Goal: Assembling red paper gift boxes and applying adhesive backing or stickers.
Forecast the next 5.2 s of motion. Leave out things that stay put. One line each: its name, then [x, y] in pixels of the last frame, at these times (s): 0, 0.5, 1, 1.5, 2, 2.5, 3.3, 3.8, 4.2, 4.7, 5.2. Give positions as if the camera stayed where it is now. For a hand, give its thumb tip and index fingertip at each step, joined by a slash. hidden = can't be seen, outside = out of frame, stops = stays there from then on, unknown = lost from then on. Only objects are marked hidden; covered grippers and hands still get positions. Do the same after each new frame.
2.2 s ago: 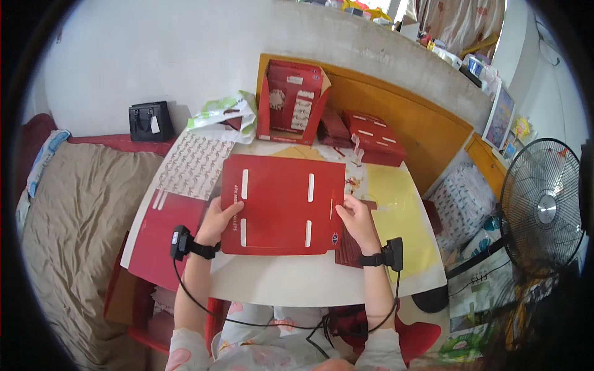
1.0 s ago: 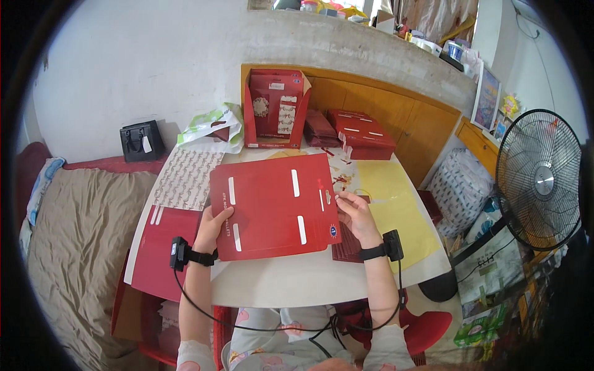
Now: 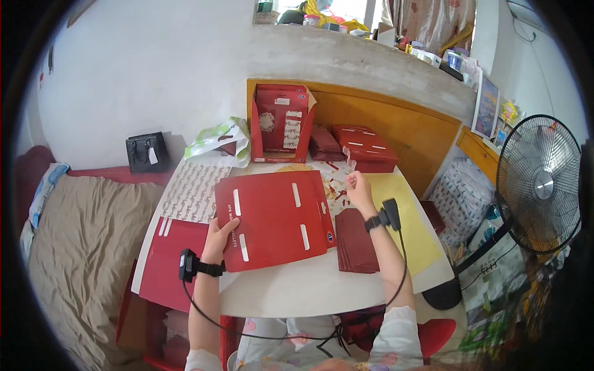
red die-cut cardboard box blank: [273, 219] [279, 231] [281, 278] [289, 280] [288, 273] [288, 267] stops
tan adhesive backing sheet: [293, 168] [293, 168] [293, 168] [293, 168] [284, 194] stops
left hand: [237, 220]/[236, 211] [239, 232]/[241, 224] [259, 279]/[242, 248] [292, 299]/[283, 264] unknown
right hand: [347, 181]/[347, 180] [333, 218]/[337, 202] [332, 258]/[331, 245] [326, 243]/[328, 232] [277, 227]/[289, 204] [296, 215]/[302, 204] [306, 240]/[303, 230] [305, 256]/[297, 246] [302, 262]/[302, 244] [306, 251]/[301, 246] [300, 252]/[301, 250]

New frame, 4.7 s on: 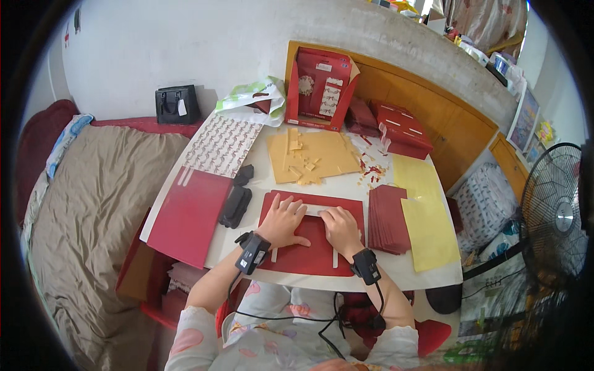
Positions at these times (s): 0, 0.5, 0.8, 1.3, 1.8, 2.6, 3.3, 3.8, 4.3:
red die-cut cardboard box blank: [309, 234] [311, 234] [310, 236] [311, 236] [311, 234] [310, 237] [296, 246] [304, 260] [294, 252]
left hand: [309, 244]/[304, 205] [309, 245]/[306, 213] [308, 245]/[304, 219] [302, 243]/[287, 215] [303, 244]/[300, 210] [303, 257]/[298, 227] [302, 265]/[288, 232] [311, 277]/[301, 240] [310, 268]/[315, 234]
right hand: [327, 222]/[323, 216] [322, 222]/[323, 221] [320, 229]/[320, 225] [320, 238]/[328, 219] [325, 224]/[323, 219] [321, 252]/[317, 232] [322, 223]/[324, 214] [327, 266]/[336, 265] [309, 264]/[311, 265]

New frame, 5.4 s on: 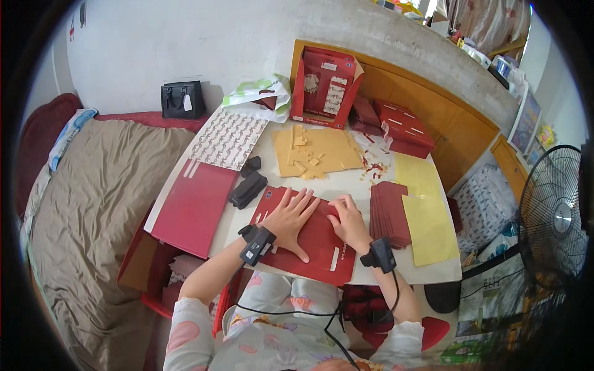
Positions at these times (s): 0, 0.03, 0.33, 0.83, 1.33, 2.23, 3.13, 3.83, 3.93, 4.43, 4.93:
left hand: [306, 260]/[316, 197] [306, 260]/[316, 197] [308, 263]/[312, 207] [309, 258]/[298, 206] [311, 260]/[311, 209] [312, 257]/[300, 215] [313, 260]/[311, 228] [317, 261]/[308, 213] [317, 265]/[313, 217] [320, 265]/[314, 220] [321, 255]/[315, 214]
right hand: [333, 216]/[333, 205] [332, 216]/[332, 205] [331, 225]/[325, 214] [329, 231]/[332, 215] [328, 219]/[329, 218] [328, 237]/[335, 219] [324, 245]/[324, 228] [334, 224]/[339, 214] [336, 215]/[343, 208] [348, 237]/[356, 221] [365, 233]/[368, 222]

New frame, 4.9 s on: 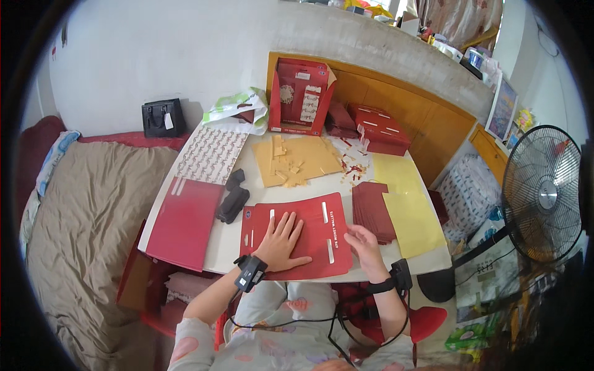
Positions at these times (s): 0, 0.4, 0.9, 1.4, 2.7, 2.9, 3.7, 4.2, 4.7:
red die-cut cardboard box blank: [296, 238] [291, 243] [309, 197] [299, 201] [306, 191] stops
left hand: [309, 259]/[299, 220] [314, 251]/[304, 215] [320, 237]/[329, 212] [314, 235]/[316, 222] [312, 223]/[316, 202] [309, 223]/[314, 203] [310, 227]/[314, 211] stops
right hand: [349, 233]/[350, 222] [332, 247]/[328, 243] [355, 193]/[350, 193] [341, 208]/[337, 200] [332, 217]/[331, 209] [331, 217]/[330, 210] [326, 222]/[326, 215] [327, 223]/[328, 215] [334, 221]/[335, 212]

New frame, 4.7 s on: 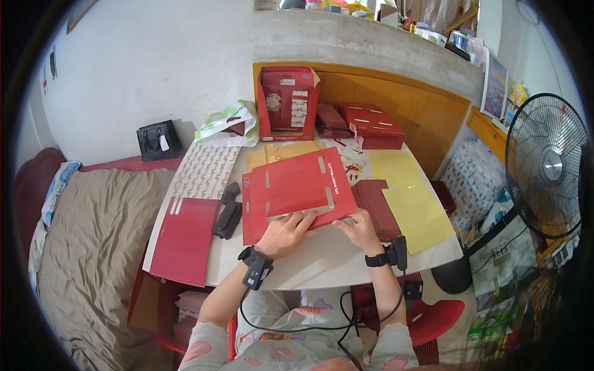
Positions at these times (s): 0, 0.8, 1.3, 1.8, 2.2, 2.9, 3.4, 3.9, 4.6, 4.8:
red die-cut cardboard box blank: [297, 194] [296, 196] [298, 208] [301, 210] [297, 218] stops
left hand: [310, 233]/[314, 211] [305, 230]/[304, 212] [309, 235]/[307, 224] [311, 239]/[309, 229] [303, 249]/[304, 240] [292, 259]/[296, 241] [286, 260]/[290, 233] [286, 262]/[289, 246] [281, 255]/[285, 242] [283, 259]/[289, 245]
right hand: [333, 223]/[334, 214] [340, 210]/[351, 197] [328, 228]/[323, 222] [331, 233]/[327, 228] [323, 243]/[322, 240] [338, 246]/[335, 234] [341, 247]/[336, 232] [344, 248]/[337, 238] [345, 242]/[339, 236] [333, 252]/[326, 244]

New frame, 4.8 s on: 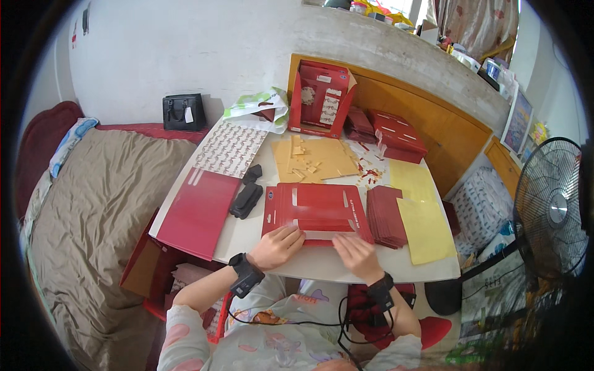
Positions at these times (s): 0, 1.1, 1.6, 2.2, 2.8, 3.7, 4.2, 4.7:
red die-cut cardboard box blank: [316, 213] [314, 219] [322, 208] [299, 160] [329, 185] [309, 213] stops
left hand: [294, 247]/[302, 235] [274, 246]/[282, 234] [289, 230]/[296, 219] [261, 196]/[261, 177] [278, 197]/[246, 175] [325, 234]/[327, 215] [320, 236]/[316, 228] [314, 237]/[311, 232]
right hand: [342, 249]/[338, 239] [363, 249]/[364, 243] [355, 237]/[366, 225] [354, 210]/[361, 201] [376, 212]/[381, 207] [343, 244]/[342, 236] [342, 250]/[339, 241] [343, 254]/[338, 243]

